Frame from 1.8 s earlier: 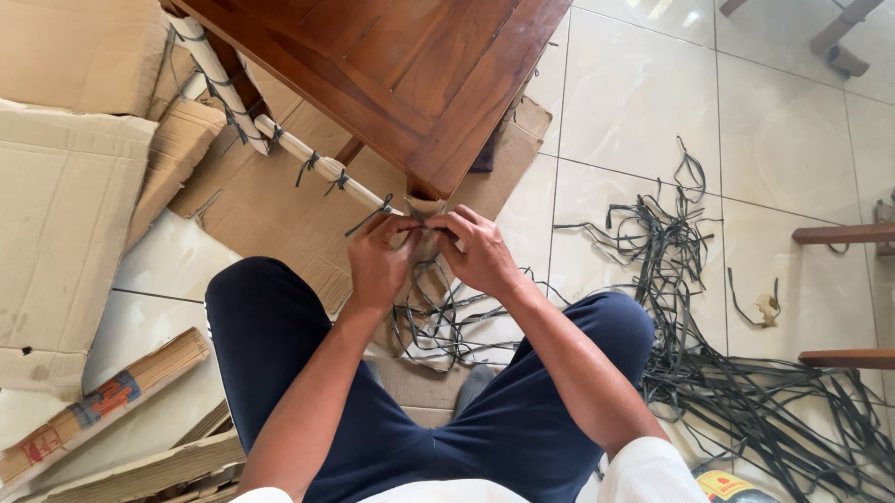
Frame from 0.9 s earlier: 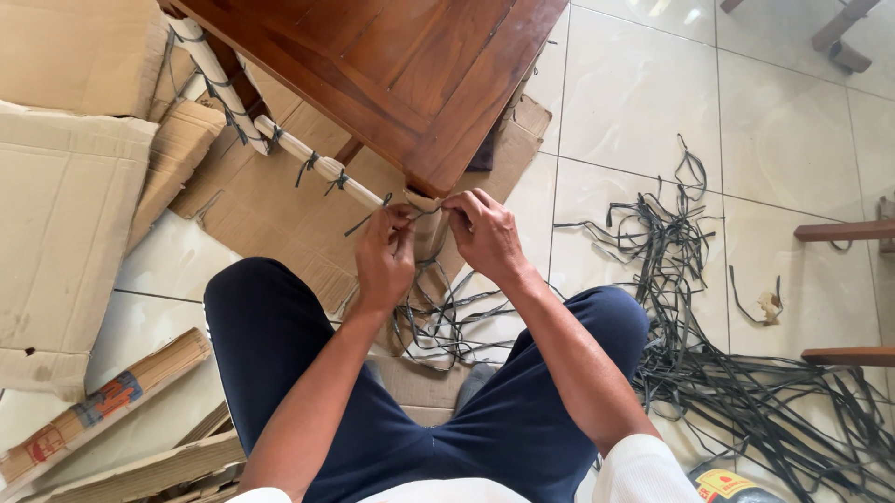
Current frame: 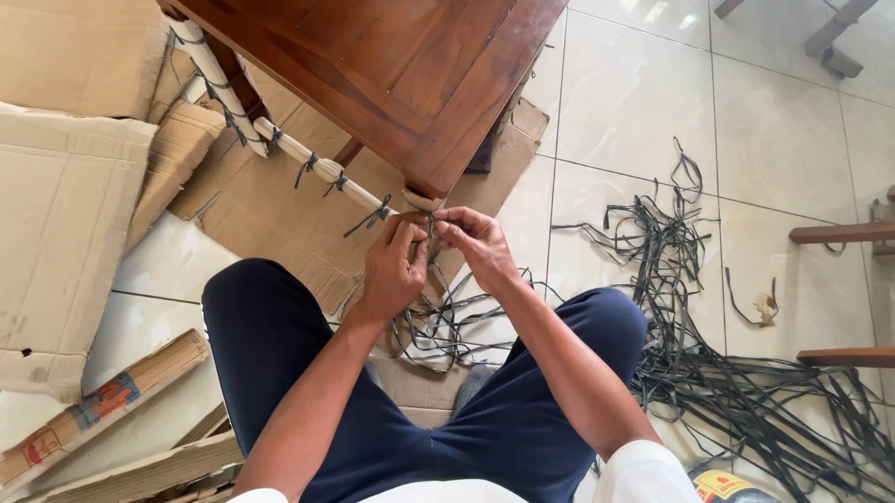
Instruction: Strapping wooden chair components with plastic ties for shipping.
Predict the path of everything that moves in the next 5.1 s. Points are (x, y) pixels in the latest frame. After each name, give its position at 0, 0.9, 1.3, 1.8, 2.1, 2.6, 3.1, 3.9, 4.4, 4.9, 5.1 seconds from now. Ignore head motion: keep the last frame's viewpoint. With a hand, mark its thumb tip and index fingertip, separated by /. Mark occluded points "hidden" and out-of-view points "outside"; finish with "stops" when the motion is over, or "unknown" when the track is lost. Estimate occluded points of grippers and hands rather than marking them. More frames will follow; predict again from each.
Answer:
left hand: (423, 243)/(418, 236) (420, 224)/(427, 209) (423, 221)/(423, 211) (422, 220)/(421, 209) (419, 219)/(418, 209) (418, 219)/(417, 209) (421, 218)/(414, 209) (418, 212)/(416, 213) (412, 206)/(408, 210) (413, 216)/(409, 216) (428, 222)/(420, 223)

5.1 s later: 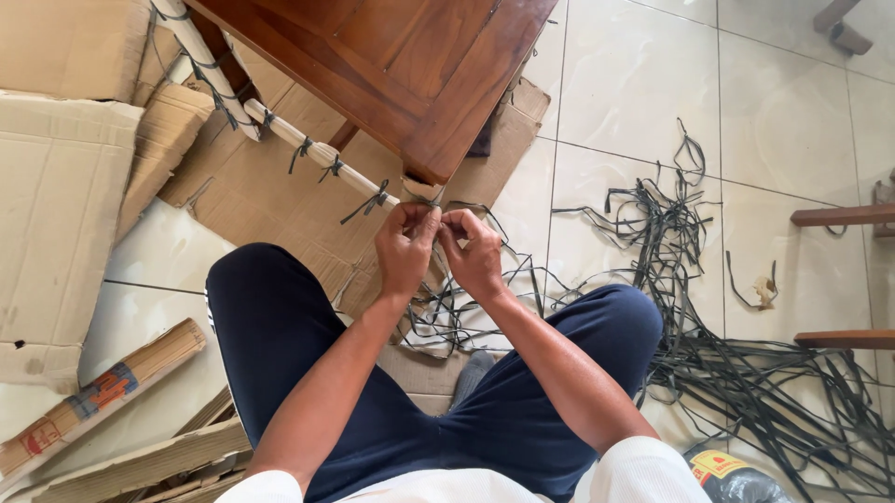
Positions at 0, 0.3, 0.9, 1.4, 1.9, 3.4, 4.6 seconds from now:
small loose bunch of black plastic ties: (452, 306) (452, 306) (452, 306) (452, 306) (465, 297) (464, 290) (473, 293)
left hand: (434, 211)/(426, 212) (430, 206)/(431, 213) (433, 200)/(432, 212) (466, 249)/(454, 256) (462, 305)/(458, 287) (463, 279)/(464, 270) (412, 252)/(419, 245)
right hand: (440, 226)/(444, 221) (437, 225)/(443, 223) (433, 250)/(434, 244) (495, 248)/(495, 247) (555, 256)/(554, 253) (542, 256)/(549, 258) (495, 268)/(494, 264)

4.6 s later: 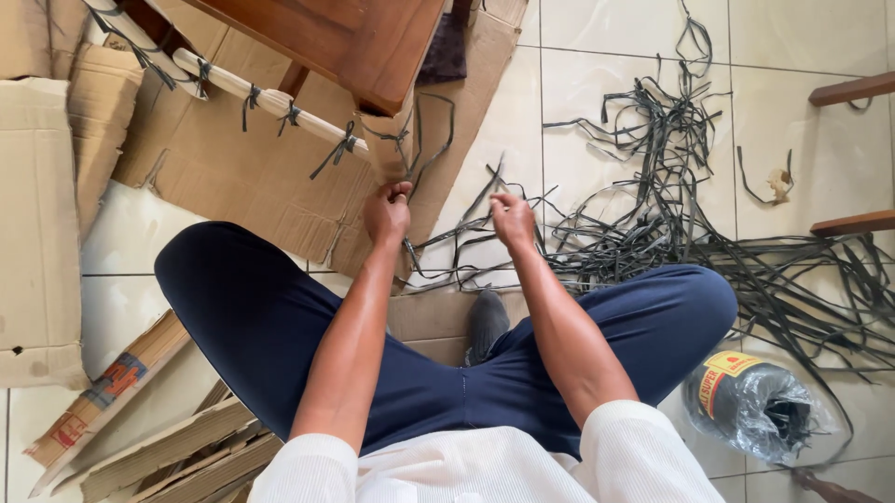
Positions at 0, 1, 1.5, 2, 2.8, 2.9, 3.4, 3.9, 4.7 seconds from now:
black plastic tie: hidden hidden hidden hidden outside outside outside outside (631, 34)
tangled bunch of black plastic ties: (663, 123) (663, 123) (657, 88) (668, 73) (537, 127) (530, 132) (511, 152) (514, 147) (537, 130)
small loose bunch of black plastic ties: (450, 249) (450, 249) (510, 228) (540, 237) (532, 241) (553, 236) (515, 231) stops
left hand: (398, 195)/(404, 186) (473, 224)/(473, 193) (519, 260)/(506, 214) (539, 274)/(546, 237) (559, 254)/(559, 249) (551, 226)/(554, 214) (505, 178)/(508, 135) (491, 189)/(504, 140) (482, 163)/(508, 132)
right hand: (487, 202)/(486, 198) (563, 177)/(574, 172) (643, 89)/(686, 103) (651, 54)/(703, 58) (536, 156)/(541, 129) (526, 165)/(532, 143) (577, 125)/(594, 119) (587, 58)/(625, 44) (555, 122)/(560, 132)

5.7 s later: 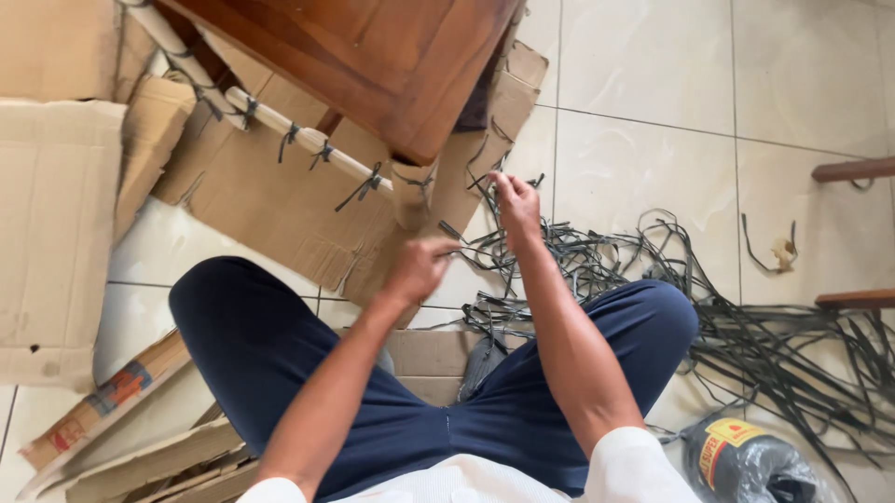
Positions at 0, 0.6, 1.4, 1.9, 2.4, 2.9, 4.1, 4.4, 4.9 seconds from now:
black plastic tie: (487, 231) (454, 236) (408, 244) (409, 239) (406, 239) (390, 239) (385, 226) stops
left hand: (448, 257)/(457, 245) (393, 177)/(395, 165) (415, 216)/(416, 216) (421, 224)/(423, 221) (420, 231)/(423, 223) (408, 221)/(407, 221) (388, 180)/(405, 178) (386, 178)/(405, 169) (384, 168)/(410, 165)
right hand: (496, 175)/(487, 180) (441, 172)/(430, 162) (432, 224)/(433, 226) (429, 226)/(432, 224) (427, 208)/(436, 212) (425, 222)/(421, 212) (422, 215)/(423, 210) (423, 215)/(426, 210) (425, 214)/(431, 208)

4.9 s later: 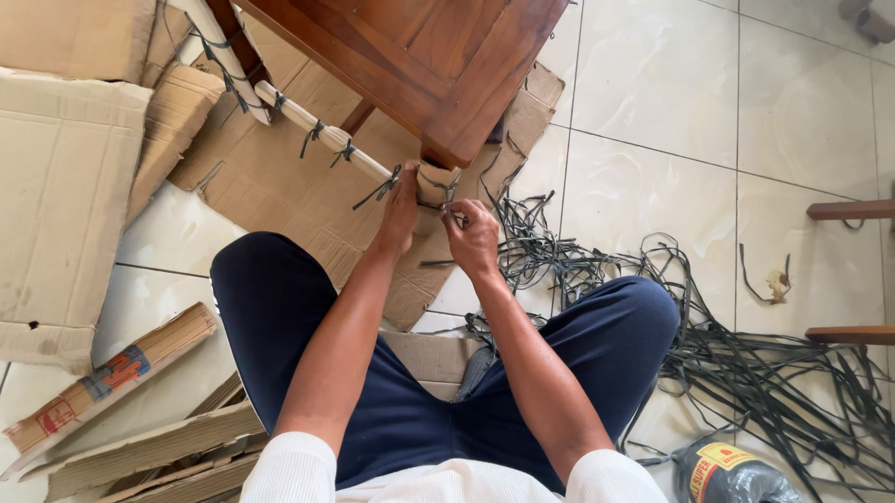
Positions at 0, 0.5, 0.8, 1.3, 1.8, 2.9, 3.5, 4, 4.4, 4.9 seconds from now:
left hand: (408, 165)/(431, 166) (402, 187)/(409, 177) (426, 206)/(439, 213) (426, 208)/(424, 210) (427, 209)/(425, 210) (424, 222)/(417, 223) (422, 228)/(422, 222) (427, 210)/(429, 212) (435, 205)/(437, 212) (431, 204)/(432, 213)
right hand: (442, 213)/(448, 208) (458, 201)/(461, 197) (457, 205)/(459, 201) (450, 213)/(451, 204) (445, 211)/(444, 206) (468, 202)/(471, 199) (451, 217)/(448, 211) (447, 221)/(445, 213) (445, 223)/(445, 213) (444, 215)/(452, 214)

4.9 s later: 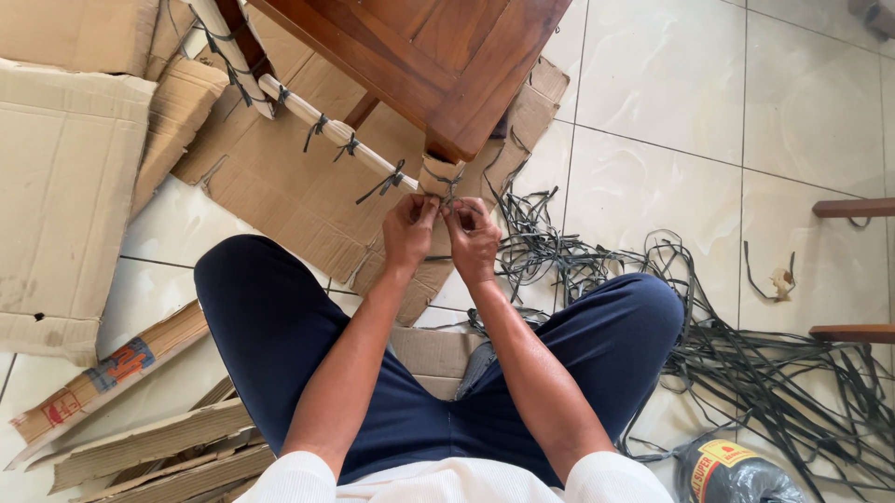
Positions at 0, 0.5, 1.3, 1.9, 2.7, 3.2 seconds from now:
left hand: (434, 198)/(435, 207) (435, 199)/(432, 208) (427, 201)/(429, 203) (421, 188)/(423, 197) (419, 190)/(422, 193) (454, 202)/(438, 206)
right hand: (446, 209)/(454, 208) (445, 212)/(443, 204) (443, 214)/(445, 208) (467, 209)/(471, 208) (470, 211)/(473, 209) (473, 215)/(477, 214)

